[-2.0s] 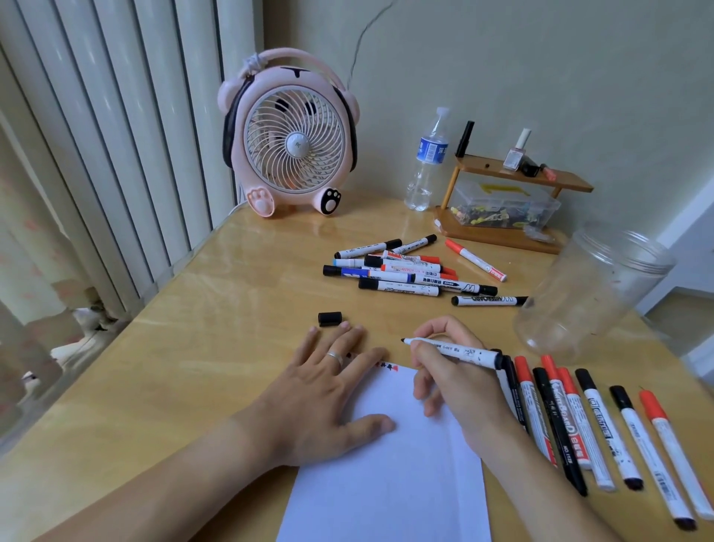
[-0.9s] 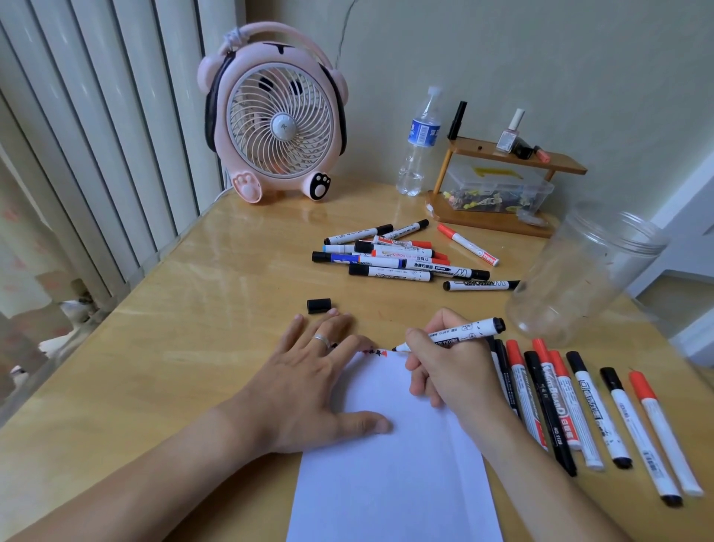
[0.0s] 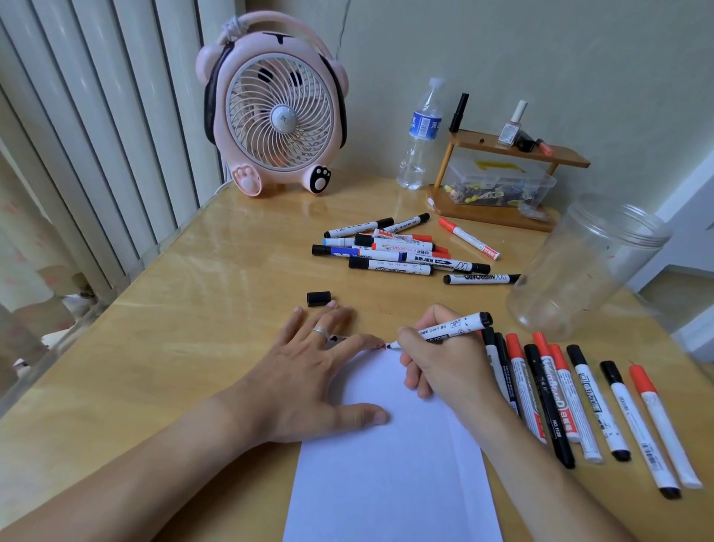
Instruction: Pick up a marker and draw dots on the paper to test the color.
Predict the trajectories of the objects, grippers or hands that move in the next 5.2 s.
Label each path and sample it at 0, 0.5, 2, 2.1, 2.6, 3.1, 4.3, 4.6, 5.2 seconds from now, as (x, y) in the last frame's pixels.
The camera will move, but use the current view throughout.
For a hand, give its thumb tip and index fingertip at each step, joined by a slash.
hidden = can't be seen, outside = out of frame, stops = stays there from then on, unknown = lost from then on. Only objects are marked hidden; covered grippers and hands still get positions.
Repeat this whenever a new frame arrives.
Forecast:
white marker with black end: (443, 331) (441, 331) (453, 345) (449, 344) (428, 321) (415, 347) (513, 417) (518, 419) (498, 385)
black marker cap: (319, 298) (319, 298) (359, 325) (362, 330) (351, 315) (350, 327) (470, 340) stops
left hand: (387, 412)/(384, 336) (386, 412)/(382, 338) (360, 332)/(363, 322) (366, 336)/(367, 326) (349, 316)/(355, 320) (346, 323)/(348, 334) (391, 443)/(412, 391) (385, 442)/(412, 396) (351, 336)/(369, 338)
right hand: (405, 333)/(421, 343) (407, 335)/(420, 343) (378, 331)/(389, 329) (376, 334)/(386, 331) (406, 313)/(414, 312) (381, 343)/(388, 341) (456, 342)/(462, 325) (460, 336)/(467, 324) (460, 260)/(448, 249)

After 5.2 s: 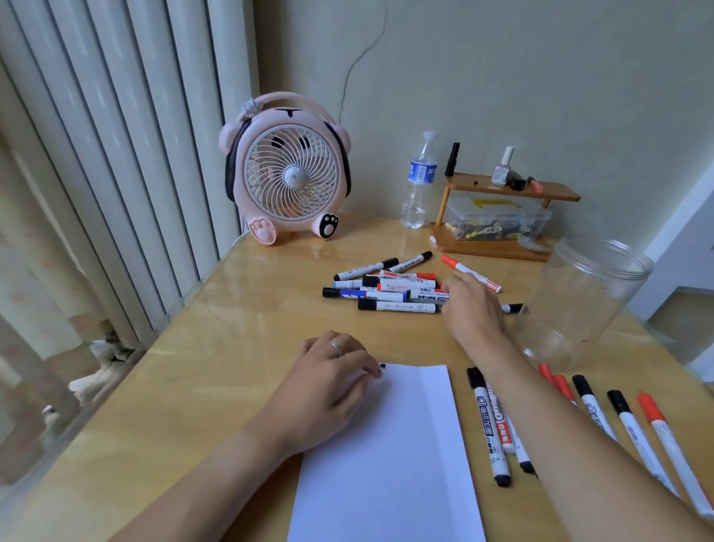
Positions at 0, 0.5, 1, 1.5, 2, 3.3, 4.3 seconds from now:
white marker with black print: hidden (421, 333) (386, 371) (376, 384) (415, 369) (437, 358) (438, 364)
black marker cap: hidden (365, 356) hidden hidden hidden (321, 339) (321, 339)
left hand: (361, 376)/(379, 377) (375, 368)/(379, 349) (364, 360)/(355, 379) (367, 369)/(352, 396) (340, 345)/(339, 358) (401, 457)/(394, 396) (389, 460)/(399, 384)
right hand: (461, 296)/(450, 287) (406, 343)/(419, 331) (407, 374)/(396, 373) (366, 391)/(379, 393) (398, 362)/(405, 359) (405, 356)/(411, 364) (407, 369)/(409, 375)

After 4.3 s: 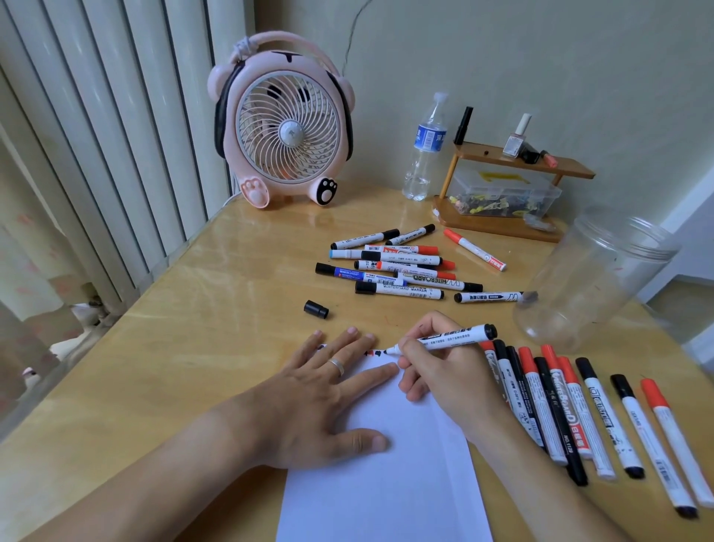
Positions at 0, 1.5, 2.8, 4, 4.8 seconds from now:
white marker with black print: (441, 340) (444, 339) (449, 341) (415, 355) (422, 352)
black marker cap: (316, 308) (316, 308) (364, 333) (361, 344) (386, 329)
left hand: (386, 437)/(399, 359) (386, 436)/(397, 357) (363, 338)/(376, 327) (355, 339)/(353, 347) (384, 340)/(388, 301)
right hand: (407, 344)/(409, 350) (408, 345)/(412, 351) (402, 333)/(410, 338) (396, 361)/(404, 354) (416, 355)/(431, 356)

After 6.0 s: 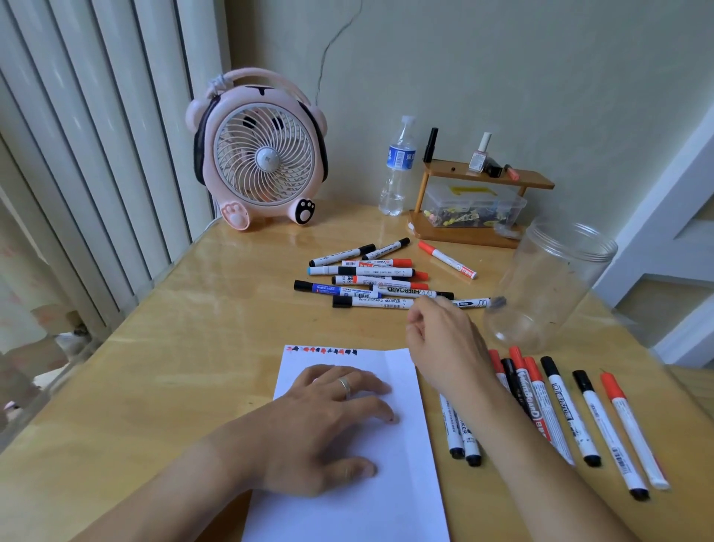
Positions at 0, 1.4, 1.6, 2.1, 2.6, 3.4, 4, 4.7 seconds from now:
white whiteboard marker with black end: (379, 303) (334, 365) (335, 366) (376, 321) (385, 335) (403, 343) stops
black marker cap: (343, 302) hidden hidden (295, 348) stops
left hand: (376, 464)/(400, 412) (326, 352)/(311, 374) (330, 353)/(314, 374) (303, 349)/(299, 350) (335, 389)/(332, 340) (335, 396)/(341, 337) stops
right hand: (420, 319)/(415, 319) (322, 372)/(335, 371) (319, 373)/(343, 373) (383, 331)/(367, 323) (361, 332)/(363, 326) (367, 349)/(375, 354) stops

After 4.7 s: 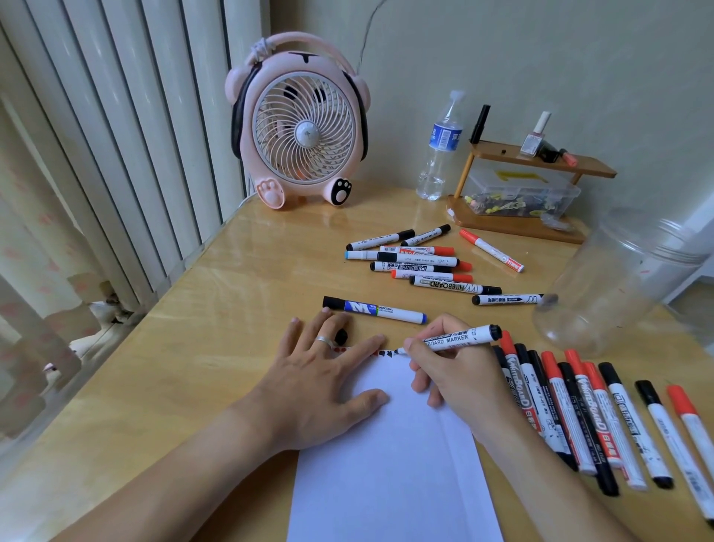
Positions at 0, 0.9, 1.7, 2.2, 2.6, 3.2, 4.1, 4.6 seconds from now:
white whiteboard marker with black end: (453, 340) (465, 336) (433, 346) (392, 343) (414, 362) (397, 371) (547, 403) hidden
black marker cap: (340, 336) (337, 334) (362, 347) (347, 326) (361, 349) (371, 362) (512, 342) hidden
left hand: (380, 390)/(384, 328) (323, 340)/(352, 316) (375, 355)/(372, 340) (358, 334)/(355, 332) (373, 353)/(357, 360) (384, 366)/(372, 367) (407, 393)/(425, 370) (334, 313)/(343, 305)
right hand: (410, 342)/(419, 349) (419, 332)/(426, 344) (391, 337)/(381, 343) (414, 351)/(409, 346) (386, 366)/(396, 357) (392, 379)/(410, 377) (510, 358)/(534, 351) (462, 322)/(469, 324)

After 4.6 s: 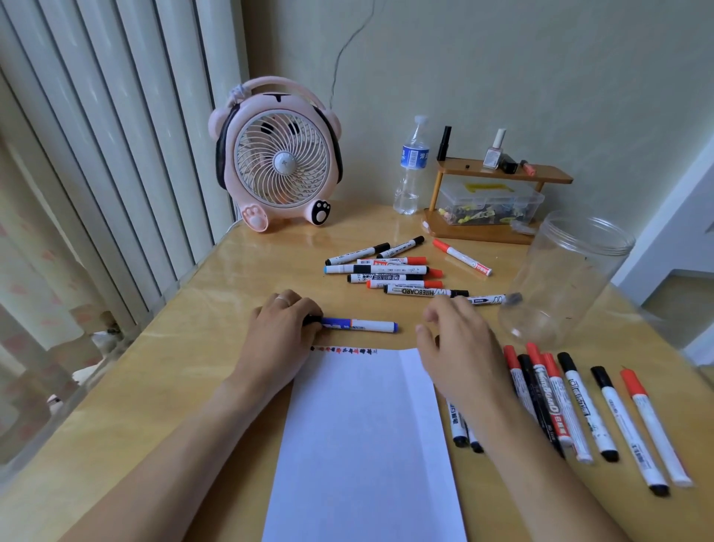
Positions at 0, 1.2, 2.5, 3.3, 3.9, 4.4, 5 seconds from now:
blue and white marker: (357, 324) (360, 357) (438, 332) (428, 339) (425, 339) (427, 338) (432, 336)
left hand: (312, 323)/(320, 315) (341, 335)/(330, 351) (348, 387)/(355, 332) (356, 398)/(363, 339) (357, 398)/(365, 343) (357, 398)/(365, 342) (331, 344)/(349, 315)
right hand: (423, 323)/(430, 323) (337, 352)/(367, 356) (412, 324)/(406, 324) (384, 343)/(394, 351) (384, 342)/(394, 350) (384, 339)/(394, 349) (390, 346)/(399, 353)

